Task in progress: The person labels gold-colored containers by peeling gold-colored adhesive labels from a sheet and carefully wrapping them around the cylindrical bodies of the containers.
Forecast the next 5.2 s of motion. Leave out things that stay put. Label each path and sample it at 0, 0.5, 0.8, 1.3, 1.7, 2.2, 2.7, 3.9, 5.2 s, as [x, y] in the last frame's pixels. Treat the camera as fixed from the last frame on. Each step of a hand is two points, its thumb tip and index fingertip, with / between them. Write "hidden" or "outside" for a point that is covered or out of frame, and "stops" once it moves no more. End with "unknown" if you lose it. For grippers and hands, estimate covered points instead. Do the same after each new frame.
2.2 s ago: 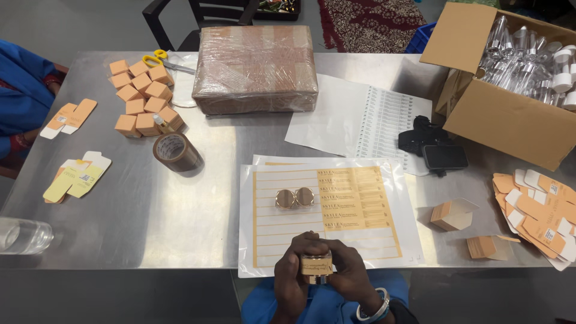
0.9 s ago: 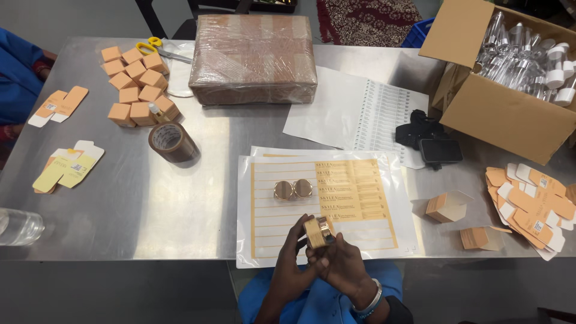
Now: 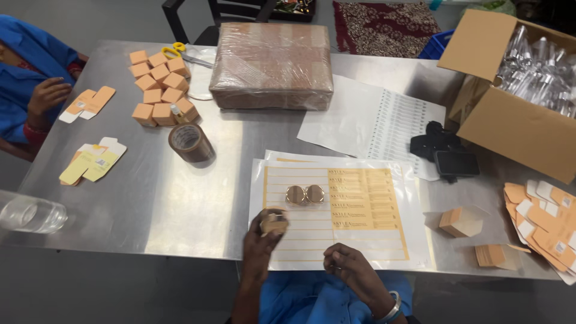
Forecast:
gold-lidded cosmetic jar: [274, 224] [304, 246] [301, 239] [283, 230] [200, 201] [116, 145] stops
left hand: [275, 229]/[270, 211] [317, 264]/[306, 226] [300, 243]/[305, 229] [314, 257]/[303, 225] [215, 207]/[210, 208] [205, 221]/[194, 216] [331, 301]/[329, 292] [312, 247]/[329, 241] [317, 247]/[337, 244]
right hand: [337, 254]/[327, 259] [325, 262]/[318, 241] [315, 251]/[316, 238] [328, 228]/[311, 246] [333, 239]/[326, 254] [348, 248]/[345, 250] [333, 266]/[330, 259] [330, 242]/[339, 227] [332, 231]/[338, 229]

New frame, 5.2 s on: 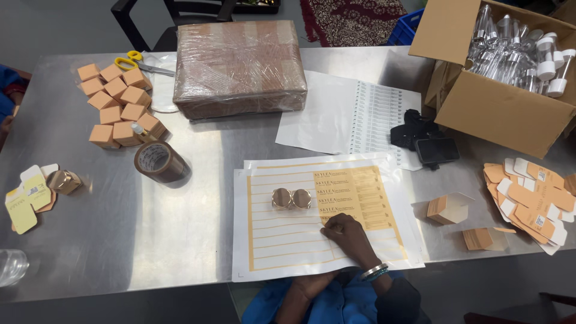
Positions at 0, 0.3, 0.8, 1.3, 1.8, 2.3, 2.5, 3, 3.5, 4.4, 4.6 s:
gold-lidded cosmetic jar: [301, 199] [301, 199] [301, 199] [301, 199] [301, 199] [301, 199] [301, 199] [301, 199] [301, 199] [318, 233] [328, 246]
gold adhesive label strip: [362, 224] [361, 222] [357, 219] [470, 196] [379, 259] [307, 271] [301, 273] [339, 259] [391, 259] [395, 254] [398, 253]
left hand: [310, 248]/[329, 243] [302, 265]/[319, 259] [310, 258]/[325, 252] [264, 277]/[281, 261] [343, 281]/[345, 265] [308, 261]/[300, 242] [289, 248]/[290, 239] [295, 253]/[294, 243] [332, 262]/[319, 232] [322, 240]/[305, 215] [328, 253]/[318, 231]
right hand: [323, 232]/[328, 229] [323, 233]/[329, 230] [350, 209]/[347, 210] [526, 195]/[521, 188] [383, 262]/[383, 254] [314, 318]/[313, 307] [325, 320]/[326, 310] [375, 263]/[371, 249] [360, 247]/[357, 243] [369, 249]/[368, 245] [368, 248]/[365, 243]

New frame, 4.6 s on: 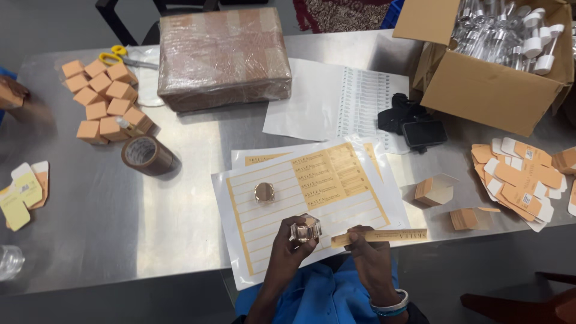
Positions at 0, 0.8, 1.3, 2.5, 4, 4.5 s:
gold-lidded cosmetic jar: [306, 230] [313, 249] [313, 250] [316, 249] [308, 239] [309, 244]
gold adhesive label strip: [380, 237] [372, 246] [375, 250] [375, 255] [356, 241] [355, 244]
left hand: [315, 241]/[306, 220] [306, 263]/[313, 234] [312, 269]/[314, 234] [315, 261]/[315, 242] [301, 241]/[305, 235] [302, 246]/[306, 240]
right hand: [355, 235]/[352, 231] [341, 247]/[340, 243] [340, 248]/[339, 242] [340, 251]/[337, 246] [338, 236]/[340, 235] [339, 239]/[341, 238]

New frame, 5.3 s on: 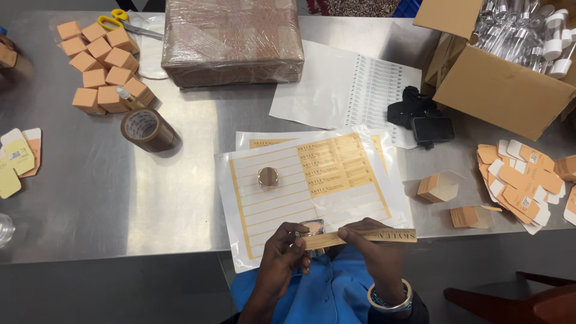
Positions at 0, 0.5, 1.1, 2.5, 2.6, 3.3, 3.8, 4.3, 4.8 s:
gold-lidded cosmetic jar: [311, 237] [315, 236] [303, 176] [292, 178] [295, 178] [301, 201] stops
gold adhesive label strip: [358, 236] [352, 237] [332, 175] [322, 174] [323, 171] [328, 196] [322, 191] [322, 195] [325, 198]
left hand: [303, 238]/[307, 232] [299, 234]/[307, 230] [302, 177]/[304, 168] [286, 176]/[293, 171] [288, 176]/[293, 171] [292, 198]/[296, 195] [288, 198]/[294, 196] [297, 205]/[295, 197] [303, 215]/[299, 199]
right hand: [342, 233]/[344, 230] [340, 233]/[338, 231] [319, 176]/[319, 168] [316, 172]/[318, 170] [318, 170]/[319, 167] [323, 195]/[325, 192] [317, 190]/[319, 189] [318, 196]/[315, 191] [323, 197]/[321, 193]

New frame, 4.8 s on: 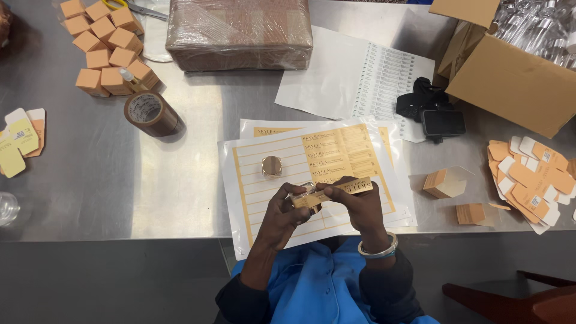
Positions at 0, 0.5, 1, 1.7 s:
left hand: [308, 209]/[304, 192] [296, 201]/[297, 197] [304, 205]/[300, 193] [305, 201]/[306, 190]
right hand: [329, 191]/[327, 187] [323, 195]/[320, 189] [326, 197]/[323, 190] [320, 201]/[319, 195]

